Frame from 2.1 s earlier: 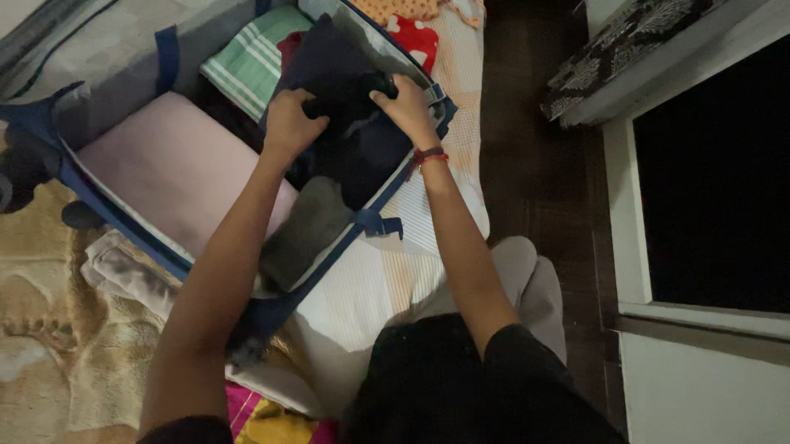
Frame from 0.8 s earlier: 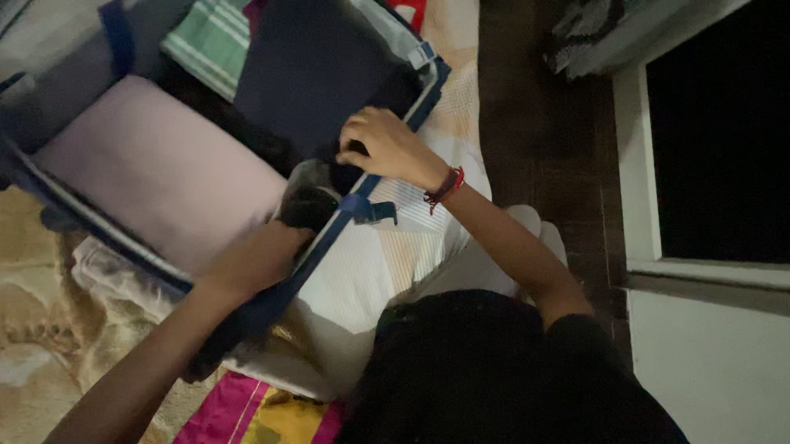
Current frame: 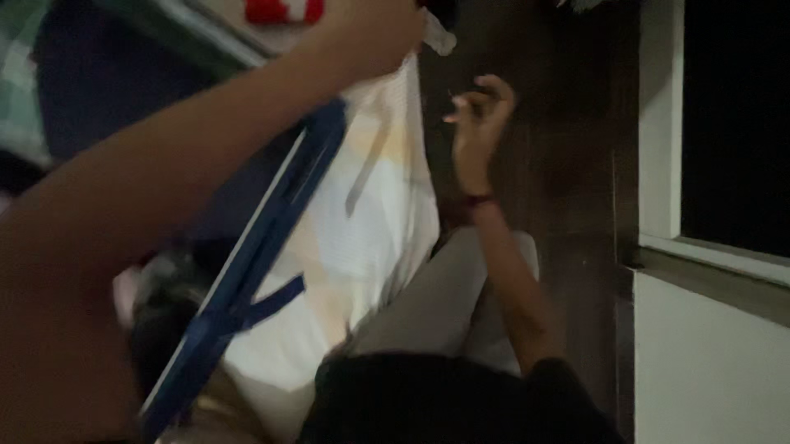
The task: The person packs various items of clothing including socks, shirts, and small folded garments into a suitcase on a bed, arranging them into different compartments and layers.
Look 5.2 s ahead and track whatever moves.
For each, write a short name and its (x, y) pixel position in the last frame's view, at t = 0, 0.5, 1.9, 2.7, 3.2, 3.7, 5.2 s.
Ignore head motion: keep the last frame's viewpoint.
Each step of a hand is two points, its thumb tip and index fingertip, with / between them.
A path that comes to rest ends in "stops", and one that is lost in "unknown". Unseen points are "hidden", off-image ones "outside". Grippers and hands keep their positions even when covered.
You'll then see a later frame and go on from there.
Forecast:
white sock with orange hearts: (438, 35) hidden (512, 8) (396, 17) (322, 2) outside outside
left hand: (392, 49)/(385, 40) outside (439, 2)/outside (386, 47)/(381, 35) unknown
right hand: (460, 108)/(485, 87) (516, 143)/(526, 130) (515, 34)/(521, 19) (407, 34)/(399, 3) (381, 12)/outside (373, 20)/outside (296, 220)/(296, 206)

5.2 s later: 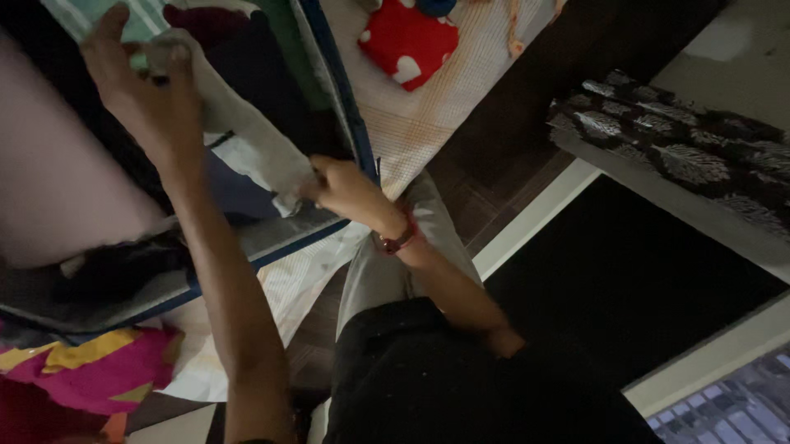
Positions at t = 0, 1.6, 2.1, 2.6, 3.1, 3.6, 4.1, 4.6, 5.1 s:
long light grey sock: hidden hidden (512, 188) (616, 264) (643, 299) (737, 301) (745, 269) outside outside
right hand: (304, 189)/(306, 168) (470, 52)/(476, 21) (562, 224)/(573, 177) (670, 351)/(670, 309) (772, 382)/(779, 396) outside outside outside outside

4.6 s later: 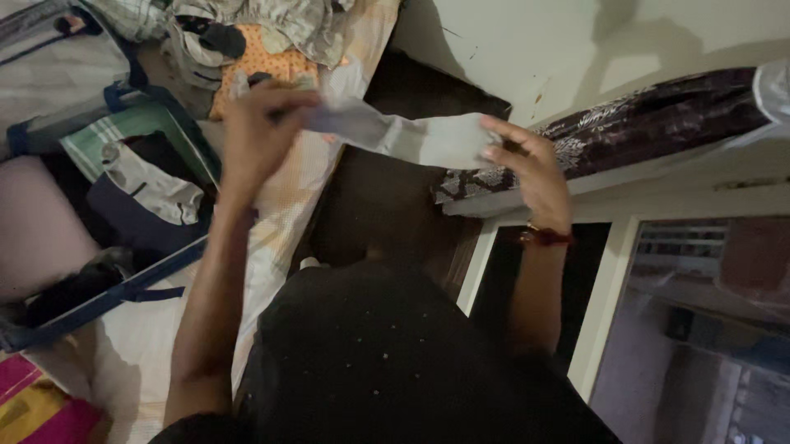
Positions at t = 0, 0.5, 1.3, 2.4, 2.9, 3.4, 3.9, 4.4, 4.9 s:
long light grey sock: (395, 136) (396, 166) (203, 265) (177, 238) stops
dark grey ankle sock: (223, 39) (223, 39) hidden hidden hidden (275, 94) (258, 153) (285, 220) (339, 196)
left hand: (307, 116)/(314, 98) (400, 160)/(393, 147) (136, 243)/(135, 232) (246, 112)/(243, 109) (265, 81)/(262, 85) (281, 140)/(272, 131) (263, 199)/(257, 194) (268, 225)/(269, 217) (327, 228)/(327, 207)
right hand: (487, 153)/(485, 124) (420, 169)/(435, 92) (237, 274)/(239, 262) (335, 185)/(335, 181) (334, 158)/(335, 155) (296, 121)/(299, 120) (293, 158)/(309, 150) (337, 211)/(355, 214) (364, 194)/(380, 185)

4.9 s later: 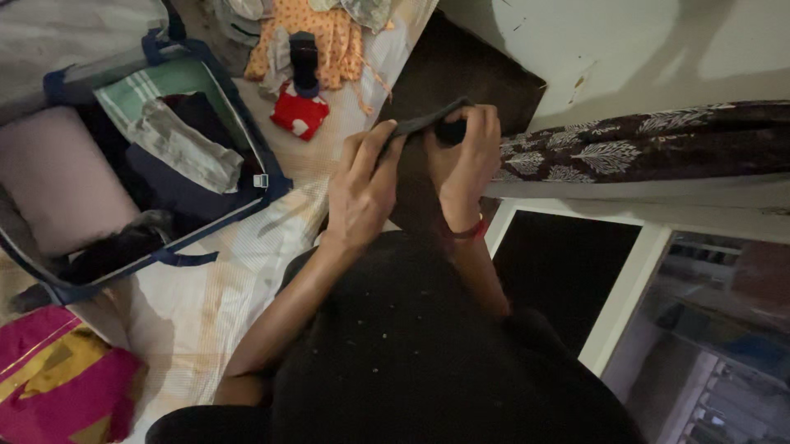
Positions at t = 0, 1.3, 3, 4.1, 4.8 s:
dark grey ankle sock: (426, 122) (287, 176) (153, 126) stops
black sock with blue cuff: (304, 63) (304, 63) hidden (330, 85) (339, 103)
left hand: (389, 160)/(396, 134) (237, 177)/(238, 159) (244, 56)/(244, 46) (286, 64)/(298, 46) (277, 86)/(289, 74)
right hand: (430, 125)/(454, 118) (299, 193)/(300, 163) unknown

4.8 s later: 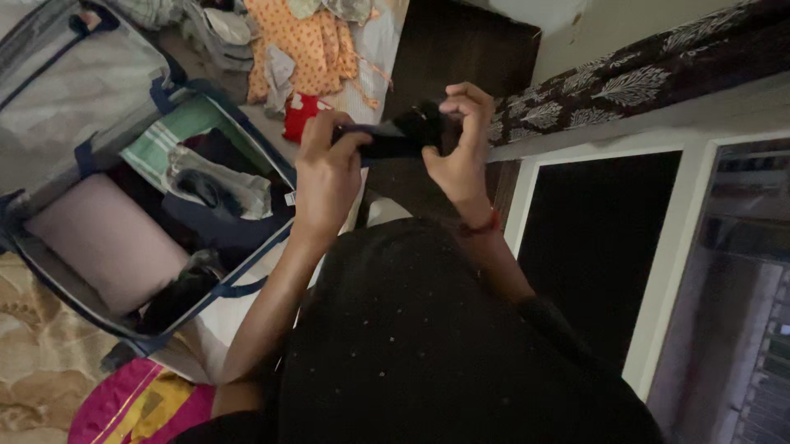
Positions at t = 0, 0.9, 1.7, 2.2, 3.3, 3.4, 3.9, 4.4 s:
white sock with orange hearts: (278, 79) (278, 79) hidden hidden (238, 61) (248, 65) (248, 52) (247, 102)
black sock with blue cuff: (397, 133) (380, 156) (354, 216) (212, 240) (200, 211) stops
left hand: (349, 148)/(361, 133) (326, 167)/(332, 147) (309, 223)/(314, 214) (163, 223)/(150, 211) (250, 95)/(248, 80) (256, 92)/(253, 75) (241, 82)/(243, 58) (237, 88)/(247, 87)
right hand: (427, 138)/(447, 107) (433, 162)/(416, 150) (387, 229)/(382, 195) (245, 245)/(248, 240) (305, 136)/(303, 130) (308, 136)/(307, 130) (269, 56)/(270, 34) (252, 84)/(265, 76)

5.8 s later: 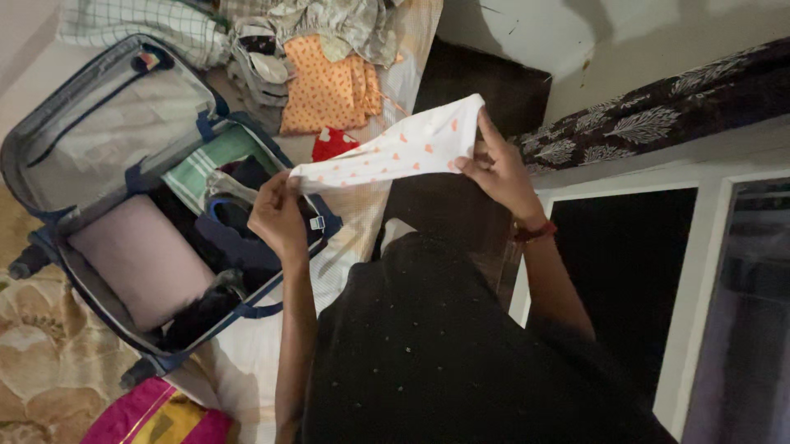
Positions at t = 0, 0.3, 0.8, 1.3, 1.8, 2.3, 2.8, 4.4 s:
white sock with orange hearts: (395, 150) (384, 167) (403, 189) (421, 176) (403, 189) (379, 212) (275, 236) (236, 214)
white and black sock: (263, 54) (263, 54) hidden hidden hidden hidden hidden (308, 104)
left hand: (292, 180)/(286, 175) (277, 191)/(283, 188) (294, 213)/(292, 213) (339, 211)/(329, 205) (355, 204)/(352, 193) (370, 214)/(371, 205) (266, 241)/(240, 227) (286, 67)/(281, 74)
right hand: (457, 163)/(483, 106) (446, 181)/(468, 128) (472, 187)/(492, 142) (477, 176)/(494, 138) (437, 199)/(448, 165) (408, 223)/(413, 173) (305, 244)/(304, 235) (378, 135)/(379, 127)

